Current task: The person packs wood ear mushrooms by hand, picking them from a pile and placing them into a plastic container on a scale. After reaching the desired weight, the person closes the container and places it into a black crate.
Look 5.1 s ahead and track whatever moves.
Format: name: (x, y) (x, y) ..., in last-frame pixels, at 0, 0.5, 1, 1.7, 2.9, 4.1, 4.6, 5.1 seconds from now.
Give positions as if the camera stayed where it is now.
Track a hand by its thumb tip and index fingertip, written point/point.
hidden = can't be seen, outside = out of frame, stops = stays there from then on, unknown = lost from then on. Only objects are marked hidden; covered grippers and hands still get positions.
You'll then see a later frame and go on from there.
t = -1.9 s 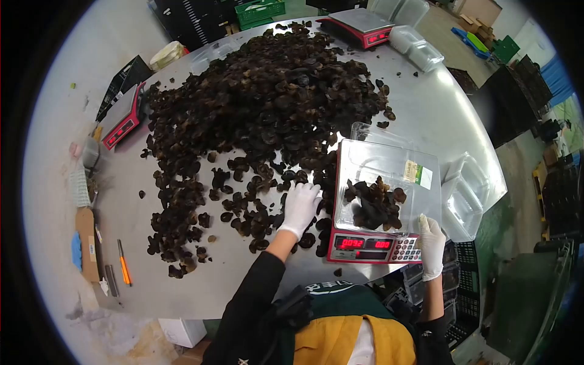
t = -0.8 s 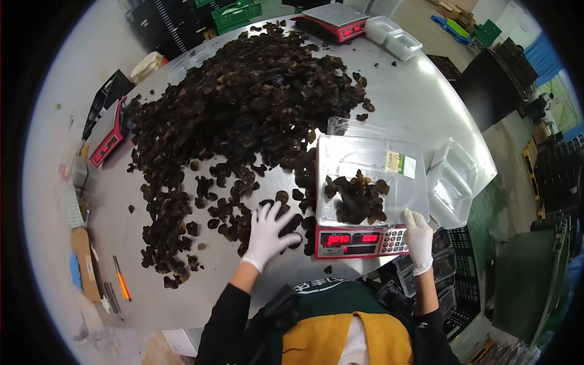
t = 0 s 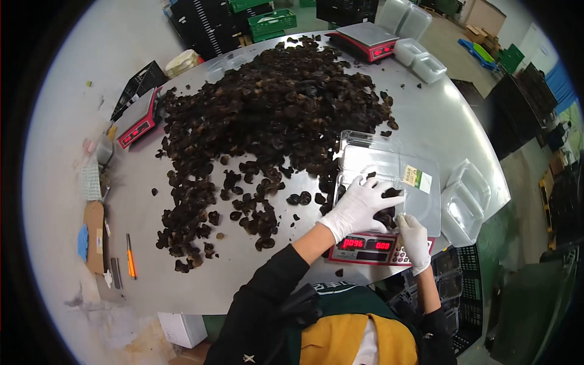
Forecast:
clear plastic clamshell container: (369, 182) (370, 188) (370, 188) (370, 188) (443, 274) (444, 306) (441, 313) (477, 326)
clear plastic clamshell container: hidden hidden hidden hidden (486, 330) (452, 302) (459, 307) (459, 307)
left hand: (384, 228)/(401, 197) (319, 194)/(321, 181) (264, 214)/(267, 204) (333, 166)/(331, 153) (400, 264)/(409, 249) (428, 307)/(435, 301) (414, 310)/(415, 303) (427, 308)/(430, 302)
right hand: (400, 216)/(396, 221) (414, 218)/(410, 221) (421, 227)/(416, 230) (404, 222)/(399, 230) (466, 298)/(463, 299) (450, 305)/(453, 309) (424, 309)/(421, 311) (475, 318)/(472, 325)

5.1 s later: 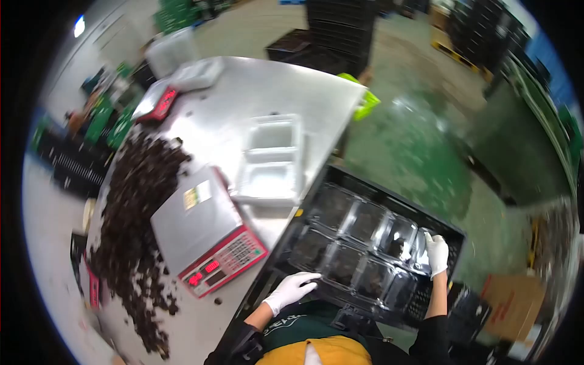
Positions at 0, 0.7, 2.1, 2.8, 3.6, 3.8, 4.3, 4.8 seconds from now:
clear plastic clamshell container: hidden (259, 159) (176, 229) (194, 224) (190, 225) (190, 224) (189, 227) (186, 230)
left hand: (315, 285)/(319, 276) (166, 314)/(168, 306) (153, 280)/(148, 277) (152, 258)/(151, 250) (143, 300)/(138, 294) (136, 317)/(131, 310) (161, 277)/(154, 267) (163, 271)/(158, 265)
right hand: (425, 236)/(430, 244) (286, 194)/(288, 188) (190, 235)/(194, 231) (207, 239)/(219, 230) (202, 236)/(210, 231) (201, 237)/(209, 232) (198, 238)/(207, 233) (197, 239)/(206, 236)

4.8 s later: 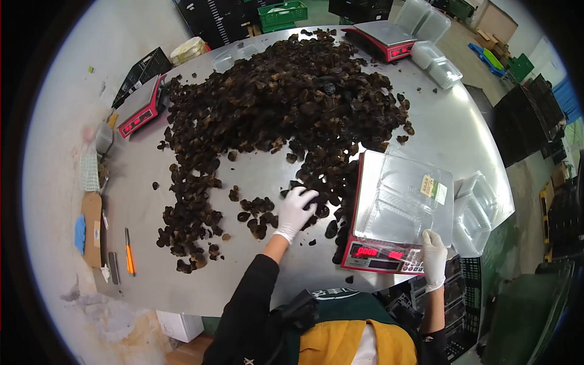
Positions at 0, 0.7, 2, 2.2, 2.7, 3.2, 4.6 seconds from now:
clear plastic clamshell container: (398, 203) (390, 195) (384, 199) (386, 202) (384, 203) (389, 199) (384, 226)
handful of wood ear mushrooms: (309, 203) (387, 226) hidden hidden hidden hidden hidden
left hand: (313, 204)/(315, 194) (372, 237)/(383, 212) (405, 235)/(401, 225) (392, 214)/(395, 195) (319, 197)/(316, 192) (405, 230)/(412, 211) (359, 244)/(361, 212)
right hand: (425, 233)/(423, 232) (418, 224)/(413, 226) (414, 230)/(410, 229) (416, 230)/(410, 232) (421, 235)/(415, 239) (419, 234)/(415, 233) (418, 248)/(412, 236)

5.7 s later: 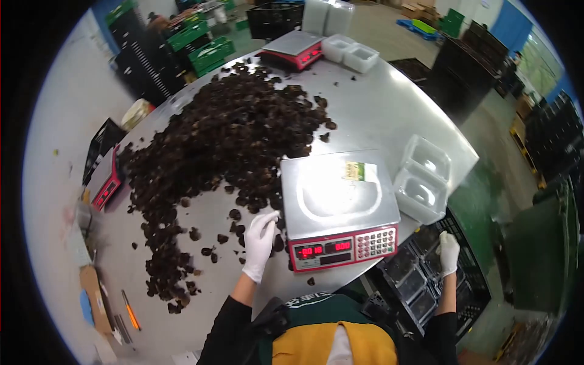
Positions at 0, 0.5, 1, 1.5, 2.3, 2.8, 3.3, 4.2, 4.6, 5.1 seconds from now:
clear plastic clamshell container: (423, 181) (421, 175) (420, 175) (353, 185) (347, 193) (322, 189) (319, 193) (315, 188) (315, 194) (316, 194)
handful of wood ear mushrooms: hidden hidden hidden (255, 225) (256, 216) (330, 202) (320, 212) hidden hidden hidden
left hand: (272, 223)/(275, 214) (277, 190)/(271, 175) (259, 191)/(261, 173) (237, 195)/(241, 186) (253, 217)/(255, 207) (335, 229)/(338, 208) (272, 245)/(263, 219) (338, 225)/(340, 205) (268, 224)/(268, 212) (284, 205)/(286, 195)
right hand: (444, 232)/(439, 240) (416, 208)/(419, 204) (421, 208)/(430, 205) (349, 236)/(355, 229) (377, 210)/(378, 209) (353, 205)/(351, 207) (354, 208)/(356, 208) (350, 212)/(352, 209) (368, 211)/(368, 210) (356, 216)/(355, 217)

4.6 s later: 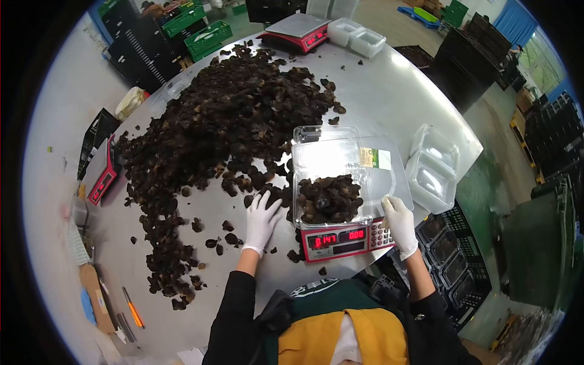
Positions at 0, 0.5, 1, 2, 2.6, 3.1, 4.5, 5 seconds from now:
clear plastic clamshell container: (328, 181) (329, 181) (330, 180) (329, 180) (327, 200) (442, 252) hidden hidden
left hand: (277, 213)/(277, 200) (301, 194)/(305, 184) (276, 190)/(278, 178) (300, 158)/(296, 140) (301, 227)/(295, 212) (316, 247)/(320, 239) (274, 212)/(271, 195) (271, 153)/(266, 140)
right hand: (384, 199)/(383, 199) (372, 205)/(370, 205) (377, 203)/(372, 204) (367, 209)/(359, 207) (367, 214)/(361, 214) (469, 252)/(465, 252) (429, 200)/(435, 200) (432, 202)/(439, 201)

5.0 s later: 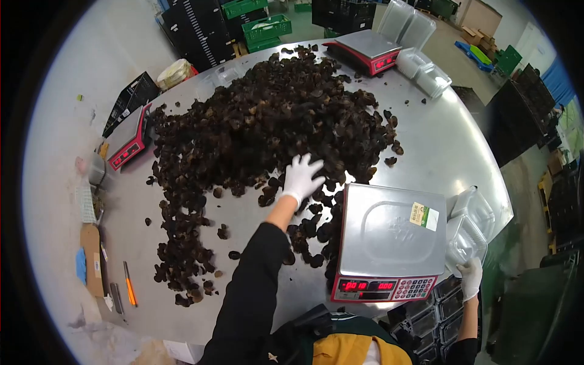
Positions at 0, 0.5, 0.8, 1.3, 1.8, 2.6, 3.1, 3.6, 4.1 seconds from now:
clear plastic clamshell container: (468, 228) (495, 239) (420, 240) (402, 236) (404, 237) (395, 245) (394, 233) stops
handful of wood ear mushrooms: hidden hidden hidden (299, 260) (296, 244) (394, 258) stops
left hand: (322, 179)/(319, 164) (300, 257)/(306, 246) (268, 194)/(268, 185) (311, 267)/(307, 237) (301, 249)/(301, 238) (325, 192)/(329, 182) (242, 225)/(244, 211) (266, 258)/(260, 247) (196, 259)/(193, 253)
right hand: (460, 267)/(466, 268) (490, 256)/(489, 260) (414, 288)/(419, 283) (429, 272)/(440, 265) (428, 264)/(425, 264) (421, 255)/(416, 255) (423, 254)/(417, 255) (426, 255)/(421, 257) (429, 261)/(423, 262)

